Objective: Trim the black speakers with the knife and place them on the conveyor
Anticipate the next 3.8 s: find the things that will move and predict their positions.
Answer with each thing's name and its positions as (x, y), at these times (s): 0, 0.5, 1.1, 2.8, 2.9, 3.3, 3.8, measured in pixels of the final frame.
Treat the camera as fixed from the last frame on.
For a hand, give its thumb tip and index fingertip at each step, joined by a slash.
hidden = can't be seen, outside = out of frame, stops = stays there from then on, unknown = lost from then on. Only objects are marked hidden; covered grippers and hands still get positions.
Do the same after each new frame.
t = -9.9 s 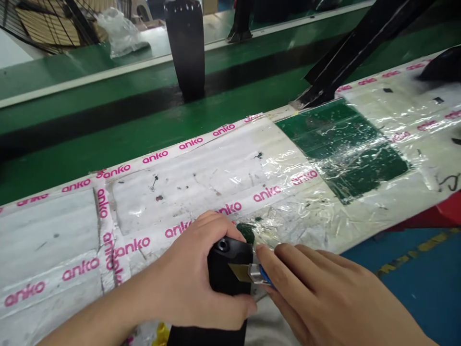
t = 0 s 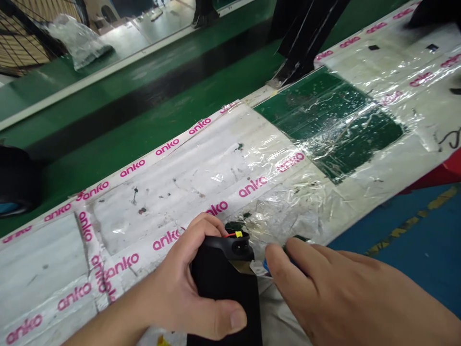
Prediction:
blue utility knife: (262, 267) (264, 254) (266, 265) hidden (308, 280) (241, 264) (274, 285)
black speaker: (225, 293) (226, 303) (223, 300) (215, 309) (211, 311) (187, 316) (209, 324)
left hand: (250, 332)/(225, 259) (252, 319)/(228, 257) (243, 325)/(226, 253) (225, 309)/(217, 240) (207, 300)/(206, 222) (220, 301)/(196, 257) outside/(231, 262)
right hand: (311, 286)/(266, 258) (280, 262)/(278, 275) (280, 264)/(263, 263) unknown

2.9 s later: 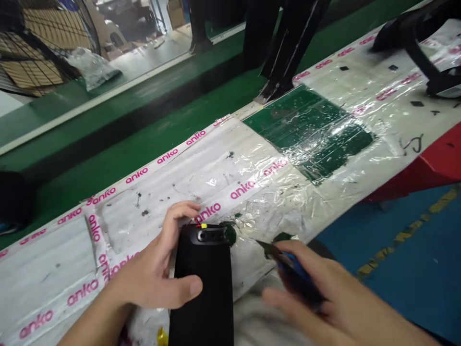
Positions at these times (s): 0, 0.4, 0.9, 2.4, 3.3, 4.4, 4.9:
blue utility knife: (290, 268) (232, 256) (257, 270) (254, 272) (252, 270) (251, 270) (251, 262)
black speaker: (203, 288) (184, 295) (201, 299) (205, 291) (211, 290) (213, 298) (214, 298)
left hand: (201, 283)/(200, 217) (212, 285)/(192, 248) (231, 318)/(221, 250) (226, 312)/(218, 247) (225, 305)/(220, 258) (231, 291)/(220, 252) (235, 290)/(224, 255)
right hand: (275, 278)/(271, 251) (215, 279)/(217, 254) (270, 269)/(249, 253) (278, 275)/(249, 256) (283, 290)/(251, 263) (288, 286)/(253, 266) (286, 289)/(249, 273)

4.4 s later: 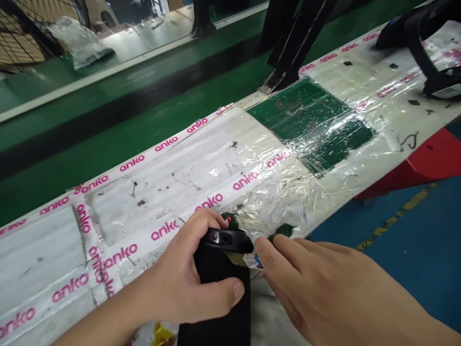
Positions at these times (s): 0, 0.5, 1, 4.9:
blue utility knife: (255, 260) (255, 253) (295, 253) (280, 252)
black speaker: (218, 290) (219, 290) (208, 291) (225, 280)
left hand: (237, 283)/(224, 243) (241, 281)/(229, 245) (210, 272)/(219, 217) (251, 305)/(246, 223)
right hand: (293, 276)/(258, 257) (292, 278)/(254, 264) (285, 253)/(278, 255) (293, 258)/(269, 244)

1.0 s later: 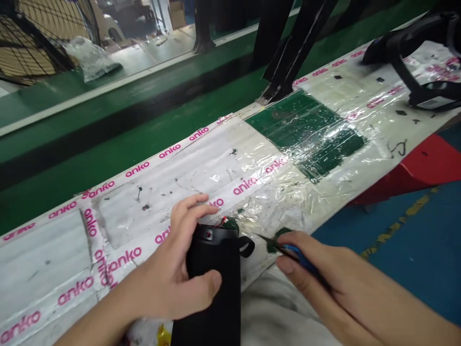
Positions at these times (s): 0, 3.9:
blue utility knife: (294, 254) (280, 253)
black speaker: (212, 288) (228, 279)
left hand: (213, 272)/(222, 219) (253, 301)/(247, 225)
right hand: (285, 253)/(278, 256) (292, 258)/(269, 245)

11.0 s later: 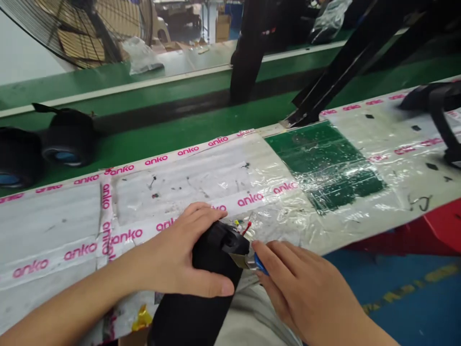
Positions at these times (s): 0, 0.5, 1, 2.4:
blue utility knife: (256, 261) (256, 275) (256, 274) (259, 268)
black speaker: (198, 288) (207, 276) (210, 276) (213, 283)
left hand: (232, 296)/(233, 217) (230, 299)/(242, 220) (231, 299)/(240, 220) (241, 292)/(247, 226)
right hand: (265, 261)/(251, 248) (278, 275)/(253, 255) (277, 274)/(253, 253) (290, 296)/(262, 280)

